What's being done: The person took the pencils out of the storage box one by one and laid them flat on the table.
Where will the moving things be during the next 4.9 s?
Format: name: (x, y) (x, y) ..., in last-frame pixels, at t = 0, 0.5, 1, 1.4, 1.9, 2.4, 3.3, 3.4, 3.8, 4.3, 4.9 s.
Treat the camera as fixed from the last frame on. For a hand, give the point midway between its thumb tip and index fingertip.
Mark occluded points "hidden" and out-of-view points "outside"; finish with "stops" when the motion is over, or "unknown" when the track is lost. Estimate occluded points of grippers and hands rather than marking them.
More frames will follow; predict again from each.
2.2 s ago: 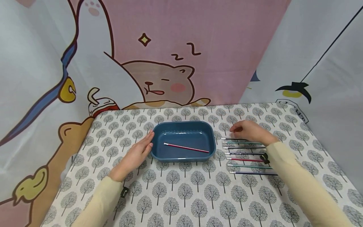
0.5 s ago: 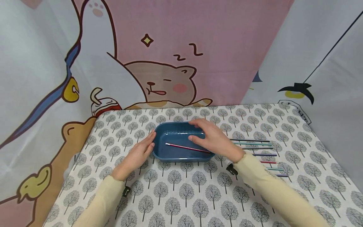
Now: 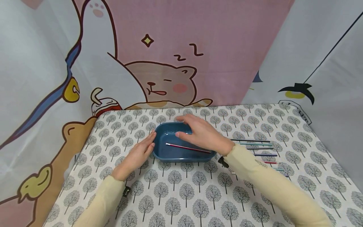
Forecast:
red pencil with white eraser tip: (188, 148) (188, 148) (188, 148) (188, 148) (188, 148) (187, 148) (175, 146) (175, 146) (175, 145) (173, 143) (171, 137)
right hand: (179, 127) (167, 121) (166, 122) (168, 128) (173, 140) (178, 148) (181, 148) (181, 147) (181, 147) (179, 144) (177, 139)

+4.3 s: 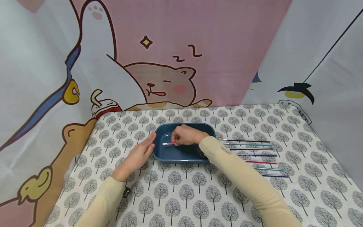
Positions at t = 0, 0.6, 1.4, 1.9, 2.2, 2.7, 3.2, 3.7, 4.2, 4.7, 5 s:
red pencil with white eraser tip: (172, 144) (170, 138) (169, 132) (169, 124) (170, 123) (177, 119) (191, 117) (205, 116) (215, 119) (224, 121) (228, 123)
right hand: (178, 145) (177, 139) (175, 133) (175, 127) (176, 125) (183, 121) (198, 119) (211, 119) (221, 121) (230, 122) (234, 124)

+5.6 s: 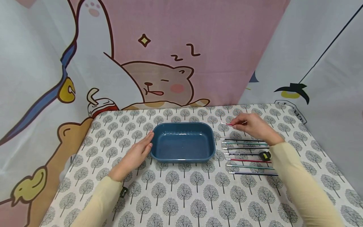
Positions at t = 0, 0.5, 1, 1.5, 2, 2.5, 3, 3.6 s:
red pencil with white eraser tip: (230, 125) (230, 130) (229, 133) (229, 134) (229, 134) (229, 135) (228, 135) (237, 136)
right hand: (237, 126) (236, 130) (235, 133) (233, 135) (233, 136) (234, 136) (234, 136) (234, 127)

